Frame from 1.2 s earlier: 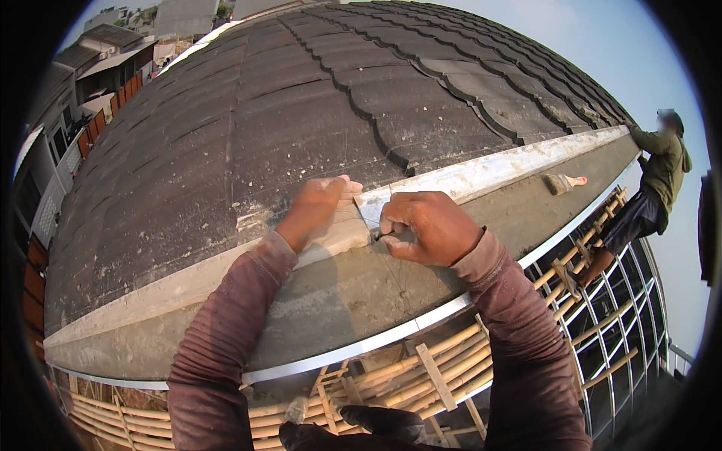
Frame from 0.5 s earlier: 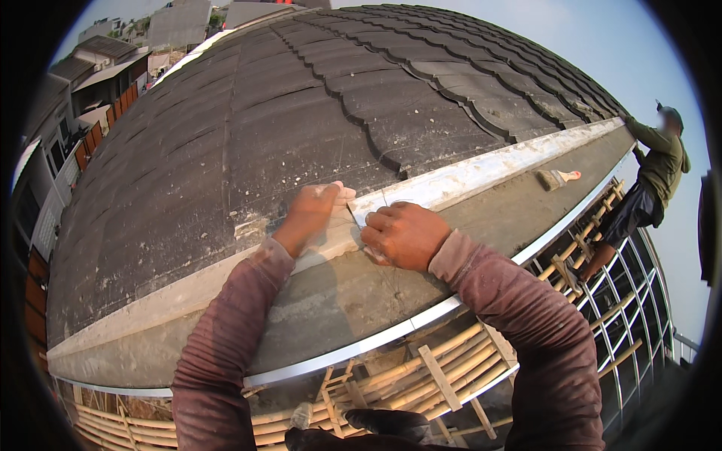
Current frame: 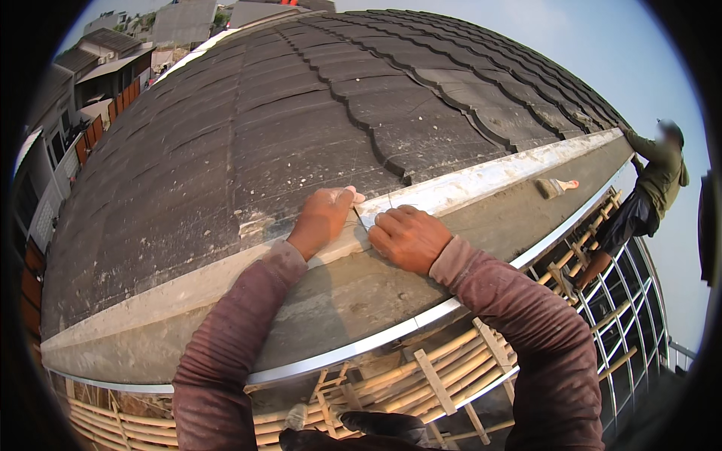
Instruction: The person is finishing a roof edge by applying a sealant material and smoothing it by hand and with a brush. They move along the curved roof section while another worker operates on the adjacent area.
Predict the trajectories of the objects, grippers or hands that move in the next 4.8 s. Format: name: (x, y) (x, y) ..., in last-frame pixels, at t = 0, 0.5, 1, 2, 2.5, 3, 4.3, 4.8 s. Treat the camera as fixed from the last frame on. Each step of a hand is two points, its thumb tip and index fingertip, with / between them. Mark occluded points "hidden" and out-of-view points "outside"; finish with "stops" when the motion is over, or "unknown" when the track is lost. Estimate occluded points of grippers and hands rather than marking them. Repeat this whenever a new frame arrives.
right hand: (380, 242)/(381, 236) (381, 242)/(377, 230) (384, 243)/(377, 231) (388, 242)/(388, 234) (386, 250)/(392, 249) (381, 246)/(383, 234) (380, 243)/(372, 202) (384, 244)/(376, 207)

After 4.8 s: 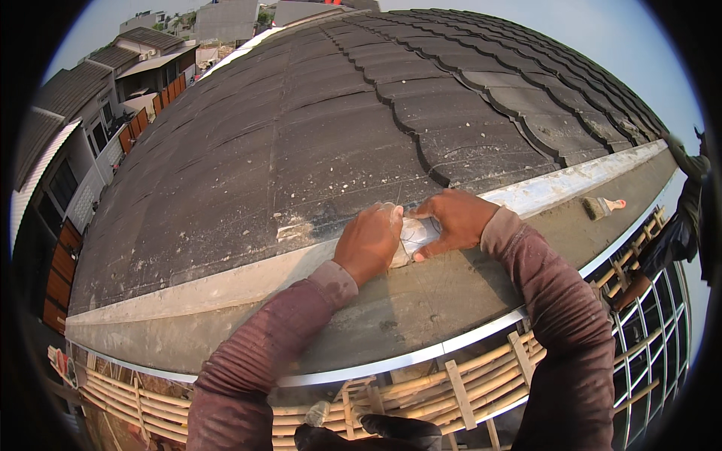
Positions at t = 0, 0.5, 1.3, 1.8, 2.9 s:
long silver metal straightedge: (539, 192) (560, 187) (563, 182) (570, 181) (560, 179)
left hand: (399, 213)/(392, 221) (400, 213)/(392, 216) (389, 211)/(385, 216) (386, 210)/(386, 213) (385, 207)/(383, 211)
right hand: (422, 259)/(417, 219) (420, 258)/(417, 228) (436, 208)/(448, 196) (434, 210)/(439, 191) (430, 206)/(435, 188)

